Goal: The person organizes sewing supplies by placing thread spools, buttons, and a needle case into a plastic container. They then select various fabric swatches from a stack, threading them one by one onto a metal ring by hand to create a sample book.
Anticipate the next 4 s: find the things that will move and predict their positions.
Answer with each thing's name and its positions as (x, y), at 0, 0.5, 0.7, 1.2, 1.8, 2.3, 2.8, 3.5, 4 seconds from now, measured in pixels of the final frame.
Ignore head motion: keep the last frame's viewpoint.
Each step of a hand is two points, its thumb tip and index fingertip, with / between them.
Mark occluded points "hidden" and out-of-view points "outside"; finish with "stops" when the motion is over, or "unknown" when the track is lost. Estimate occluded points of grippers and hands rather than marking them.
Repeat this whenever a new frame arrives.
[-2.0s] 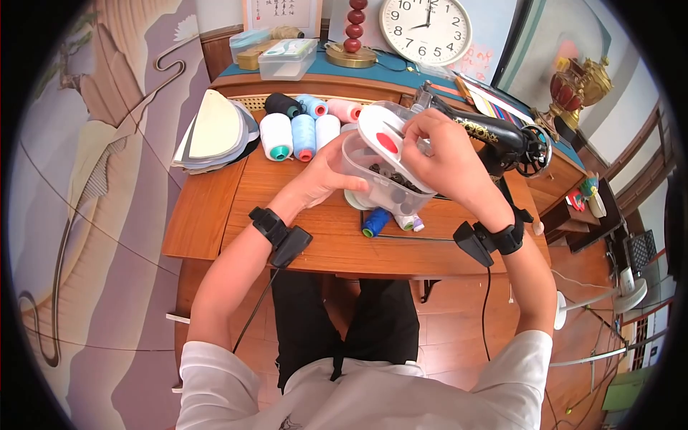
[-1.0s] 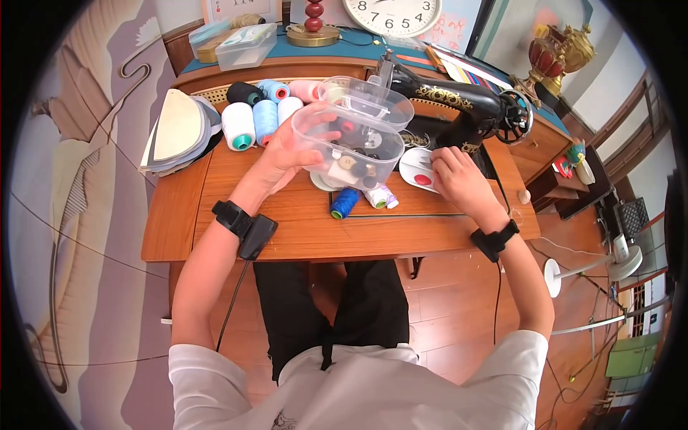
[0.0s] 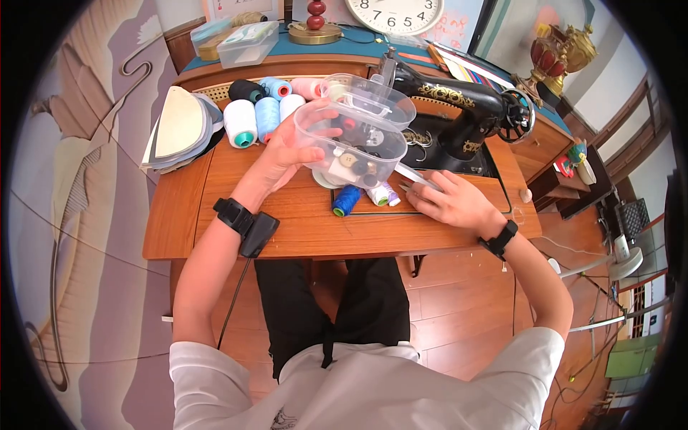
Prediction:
clear plastic container with hinged lid: (351, 146) (352, 143) (352, 142) (350, 144) (352, 145) (422, 157) (456, 183) (441, 170) (430, 150)
white oval divided tray: (419, 178) (471, 158) (498, 181) (506, 175) stops
pile of assorted buttons: (357, 164) (357, 164) (357, 162) (356, 158) (360, 151) (427, 170) (452, 202) (450, 196) (450, 196)
left hand: (322, 154)/(328, 101) (322, 154)/(328, 98) (320, 152)/(326, 96) (320, 153)/(324, 98) (323, 160)/(327, 97) (417, 186)/(449, 128) (426, 196)/(478, 185) (414, 174)/(467, 170) (420, 179)/(396, 94)
right hand: (430, 200)/(417, 192) (481, 178)/(474, 164) (506, 183)/(506, 177) (504, 177)/(510, 174) (503, 179)/(512, 180) (457, 175)/(450, 166) (441, 173)/(434, 174) (448, 180)/(443, 169) (508, 165)/(513, 163)

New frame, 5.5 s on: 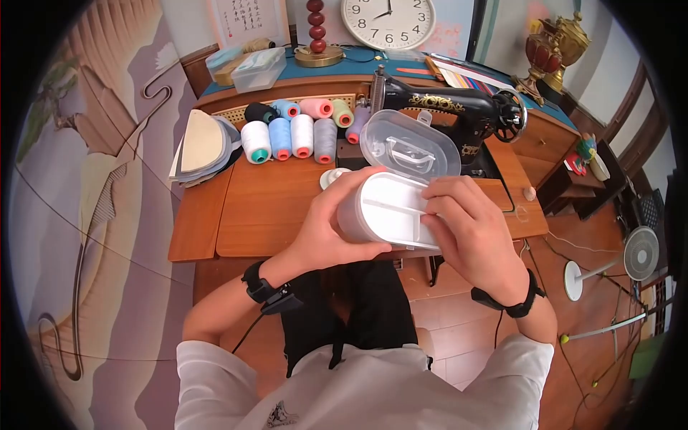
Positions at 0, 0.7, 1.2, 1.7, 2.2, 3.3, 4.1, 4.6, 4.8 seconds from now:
clear plastic container with hinged lid: (393, 210) (387, 220) (379, 228) (401, 237) (405, 239) (518, 152) stops
white oval divided tray: (406, 211) (406, 221) (392, 225) (411, 234) (414, 235) (524, 146) hidden hidden hidden
left hand: (387, 249)/(383, 170) (383, 253)/(385, 179) (367, 269)/(360, 176) (394, 280)/(387, 186) (399, 275)/(390, 194) (267, 147)/(262, 159) (269, 146)/(263, 159) (272, 155)/(263, 160) (272, 151)/(264, 158)
right hand: (431, 219)/(435, 210) (425, 228)/(425, 220) (458, 196)/(474, 165) (433, 270)/(440, 209) (414, 274)/(424, 221) (517, 146)/(536, 139) (548, 140)/(561, 129) (434, 144)/(435, 142) (444, 147)/(445, 144)

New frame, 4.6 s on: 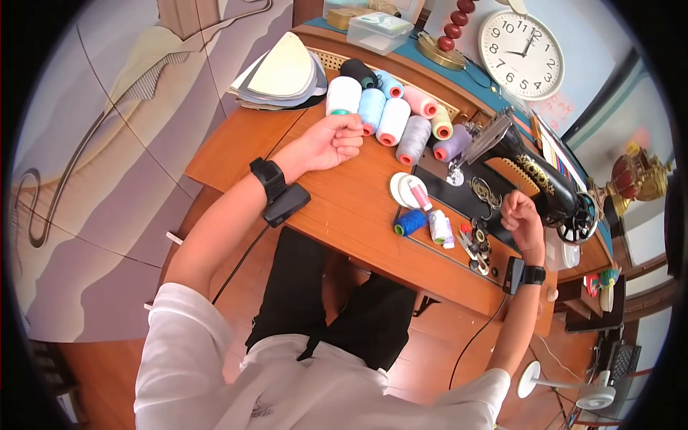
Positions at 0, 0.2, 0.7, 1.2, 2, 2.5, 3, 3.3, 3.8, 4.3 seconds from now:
black thread cone: (358, 73) (358, 73) (358, 73) (369, 77) (374, 57) (375, 64) (383, 70) (386, 70) (398, 72) (398, 72)
left hand: (360, 125)/(347, 125) (362, 122)/(350, 125) (372, 83)/(357, 88) (386, 82)/(369, 70) (368, 55)/(357, 40) (369, 58)/(348, 46) (370, 64)/(352, 51) (368, 64)/(351, 51) (361, 36)/(344, 27) (353, 107)/(337, 79)

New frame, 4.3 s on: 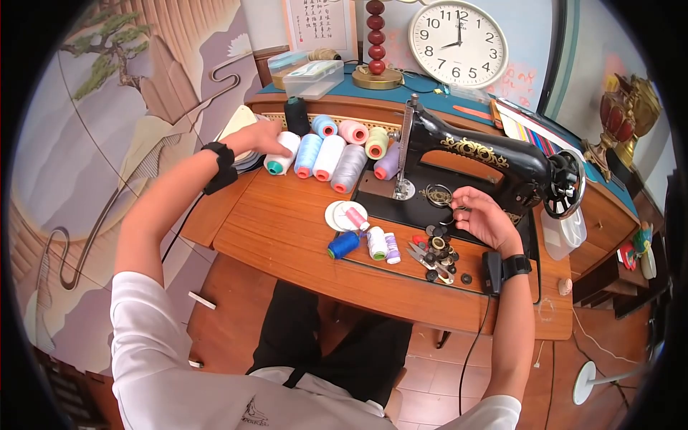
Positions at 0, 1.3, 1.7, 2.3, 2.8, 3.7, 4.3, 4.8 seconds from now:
white thread cone with green core: (282, 153) (284, 129) (286, 131) (289, 133) (290, 133) (299, 136) stops
left hand: (288, 155)/(275, 136) (289, 120)/(271, 108) (291, 122)/(275, 111) (291, 126)/(279, 112) (290, 127)/(279, 112) (339, 133)/(330, 120) (325, 109)/(322, 99) (321, 109)/(315, 99)

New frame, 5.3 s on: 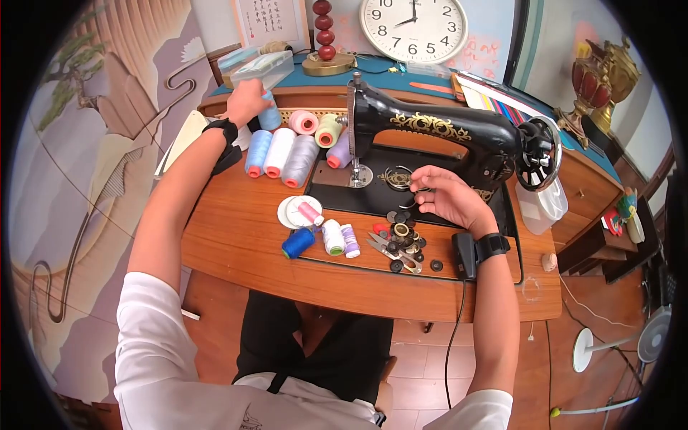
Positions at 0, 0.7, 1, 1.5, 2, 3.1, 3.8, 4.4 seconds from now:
light blue thread cone: (258, 153) (259, 157) (257, 154) (253, 141) (252, 123) (255, 131) (248, 129) (248, 129)
left hand: (269, 104)/(258, 95) (260, 153)/(261, 139) (258, 177)/(261, 153) (251, 139)/(253, 127) (259, 109)/(255, 100) (257, 112)/(255, 100) (301, 130)/(311, 127) (302, 134)/(316, 128)

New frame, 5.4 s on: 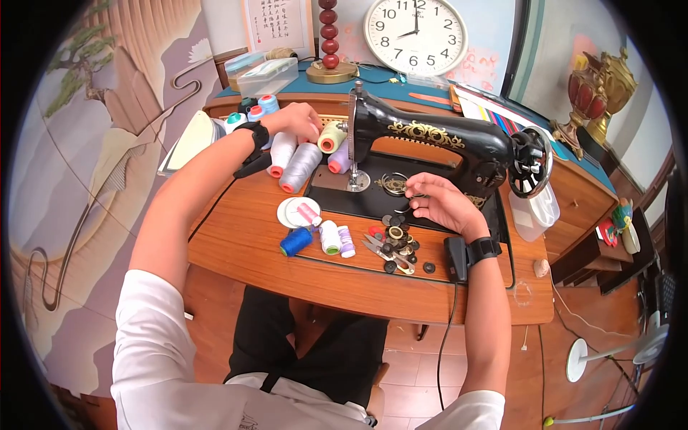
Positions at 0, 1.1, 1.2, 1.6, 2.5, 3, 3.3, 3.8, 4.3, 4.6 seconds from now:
pink thread cone: (305, 130) (298, 104) (293, 108) (292, 109) (292, 118) stops
white thread cone with red core: (282, 154) (282, 154) (282, 154) (282, 154) (282, 154) (282, 154) (280, 156) (280, 142) (275, 121) (281, 130)
left hand: (314, 141)/(316, 130) (302, 95)/(293, 83) (301, 96)/(287, 83) (302, 97)/(285, 88) (298, 107)/(287, 95) (282, 156)/(285, 146) (270, 185)/(283, 165) (276, 154)/(281, 141) (280, 106)/(274, 96) (286, 114)/(276, 102)

